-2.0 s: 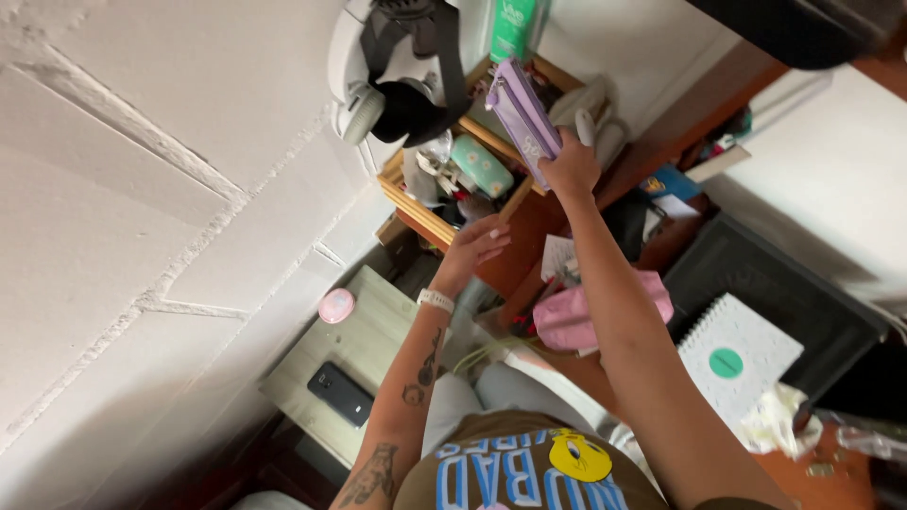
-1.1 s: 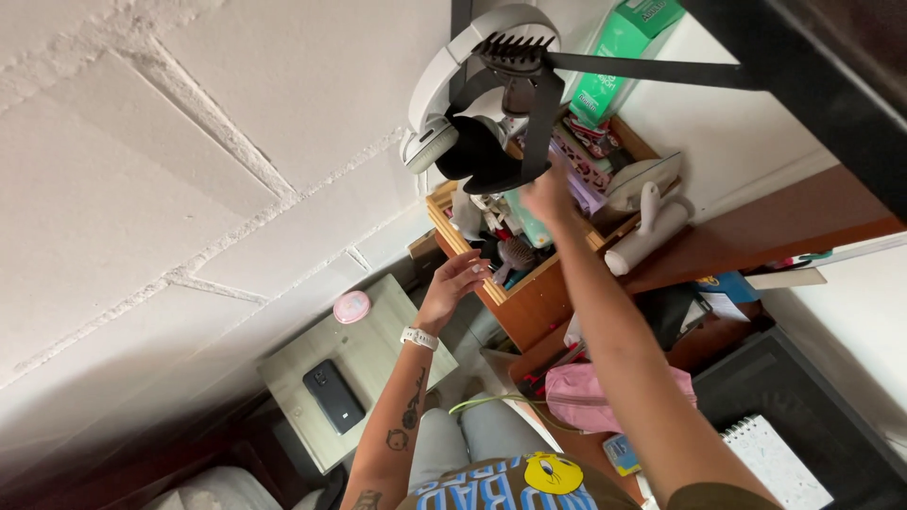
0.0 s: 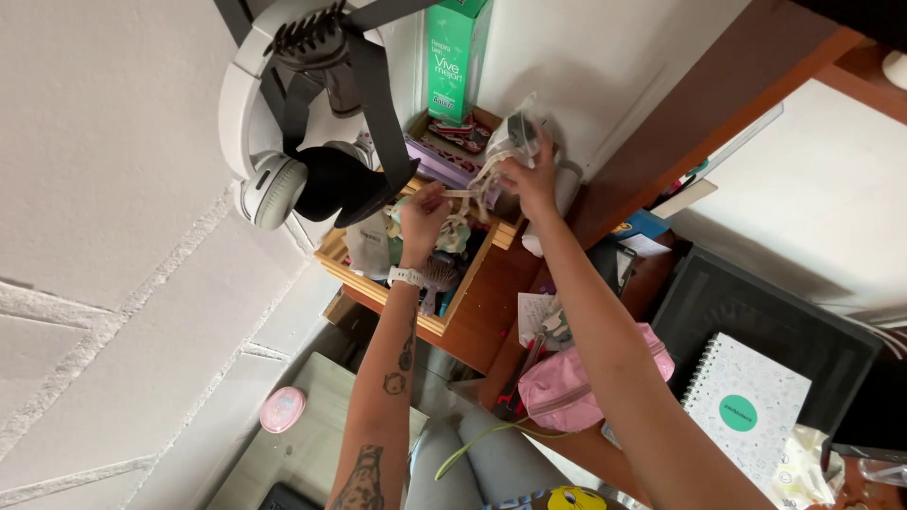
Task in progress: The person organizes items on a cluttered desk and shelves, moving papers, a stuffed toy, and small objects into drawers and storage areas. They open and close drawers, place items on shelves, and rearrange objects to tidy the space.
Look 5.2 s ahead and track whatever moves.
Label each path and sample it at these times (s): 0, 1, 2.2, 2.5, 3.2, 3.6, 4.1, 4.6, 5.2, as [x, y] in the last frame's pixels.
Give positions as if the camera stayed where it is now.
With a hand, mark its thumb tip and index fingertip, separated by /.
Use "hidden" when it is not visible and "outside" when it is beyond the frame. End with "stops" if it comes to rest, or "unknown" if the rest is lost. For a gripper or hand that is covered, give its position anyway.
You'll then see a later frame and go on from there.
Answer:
clear bag with cream ribbon: [513, 142] [443, 151] stops
frosted packet with barcode: [368, 244] hidden [424, 214] [428, 216] [447, 257] [451, 280] [484, 339] [482, 339] [465, 308]
left hand: [448, 201]/[442, 183] [373, 229]/[371, 216] [419, 230]/[409, 239] [407, 252]/[428, 251] [435, 270]/[426, 253] [444, 285]/[435, 270] [491, 329]/[477, 310] [487, 325]/[475, 313] [452, 295]/[440, 291]
right hand: [497, 158]/[539, 126] [431, 173]/[424, 150] [445, 201]/[464, 195] [444, 216]/[443, 205] [462, 254]/[467, 247] [468, 265]/[468, 262] [489, 309]/[502, 308] [508, 305]/[510, 308] [468, 322]/[481, 313]

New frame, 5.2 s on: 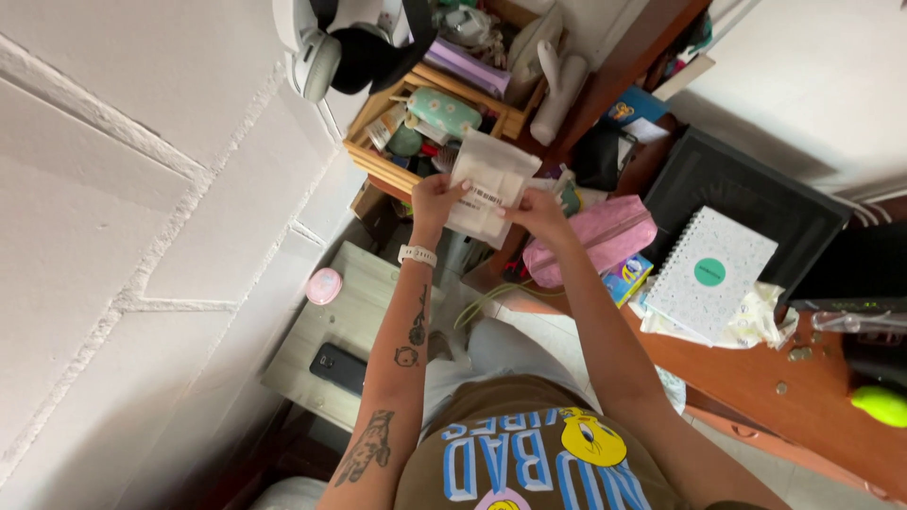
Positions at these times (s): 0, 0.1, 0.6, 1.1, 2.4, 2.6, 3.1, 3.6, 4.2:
frosted packet with barcode: [489, 187] [489, 178] outside stops
mint daisy-print case: [444, 112] [444, 112] [444, 112] [444, 112] [474, 103] [464, 122] [435, 127] [411, 132] hidden
left hand: [474, 182]/[462, 180] [477, 172]/[462, 171] [467, 134]/[458, 130] [449, 166]/[441, 156] [461, 158]/[452, 154] [461, 158]/[451, 150] [458, 163]/[454, 154] [450, 164]/[444, 155] [451, 121]/[440, 127]
right hand: [490, 208]/[501, 202] [494, 191]/[501, 188] [554, 34]/[554, 37] [488, 131]/[489, 113] [486, 119]/[500, 96] [481, 130]/[480, 104] [397, 138]/[398, 114] [414, 144]/[422, 142] [521, 103]/[524, 101]

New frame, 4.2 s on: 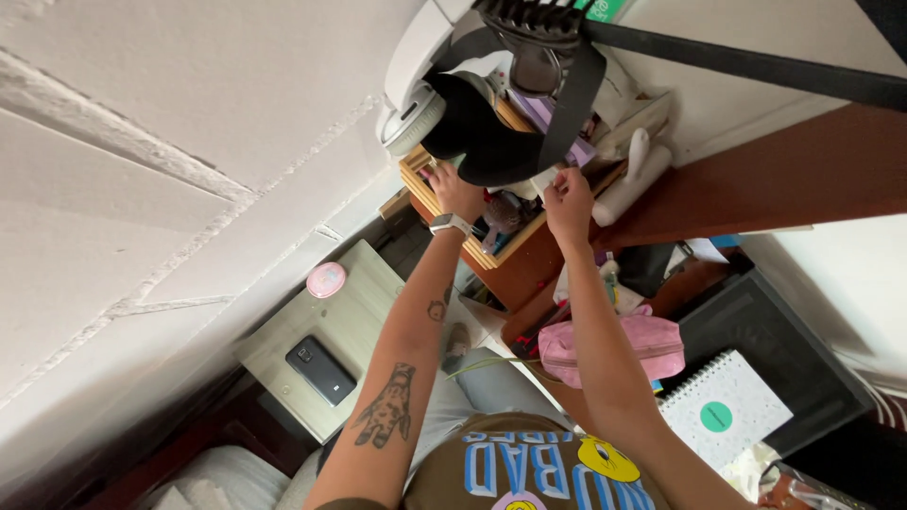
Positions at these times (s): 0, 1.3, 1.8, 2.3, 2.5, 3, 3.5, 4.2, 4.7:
small notepad with handwriting: hidden hidden [510, 183] [550, 270] [575, 341] outside outside outside outside
left hand: [477, 171]/[465, 172] [487, 200]/[486, 201] [497, 199]/[484, 179] [546, 304]/[557, 235] [565, 370]/[582, 308] outside outside outside outside
right hand: [553, 188]/[557, 188] [506, 170]/[512, 159] [527, 178]/[535, 175] [581, 259]/[582, 243] [615, 338]/[597, 310] outside/[679, 481] outside outside outside

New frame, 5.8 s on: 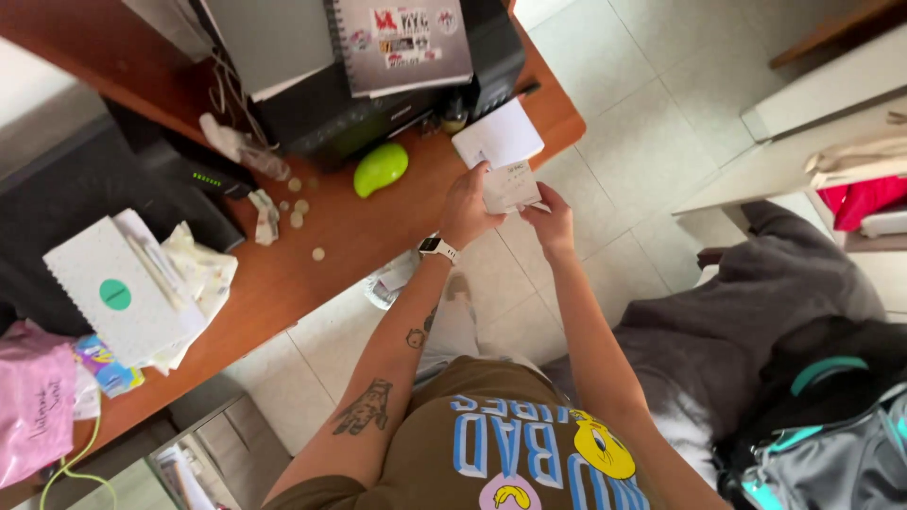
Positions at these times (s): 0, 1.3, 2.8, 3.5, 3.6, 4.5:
small notepad with handwriting: [510, 187] [522, 119] [536, 100] [521, 89] [515, 92] [509, 82]
white paper pad: [497, 137] [520, 146] [557, 113] [512, 50] [505, 48] [505, 93]
pink pen with black cap: [527, 89] [527, 89] [492, 100] [519, 86] [518, 83] [513, 61]
small purple stapler: hidden hidden [472, 54] [478, 75] stops
left hand: [505, 217]/[491, 159] [535, 163]/[487, 120] [576, 115]/[518, 129] [551, 76]/[499, 112] [543, 76]/[494, 116] [532, 88]/[512, 100]
right hand: [516, 204]/[537, 181] [537, 125]/[531, 99] [470, 58]/[468, 50] [486, 87]/[479, 75] [488, 84]/[478, 69] [478, 66]/[470, 66]

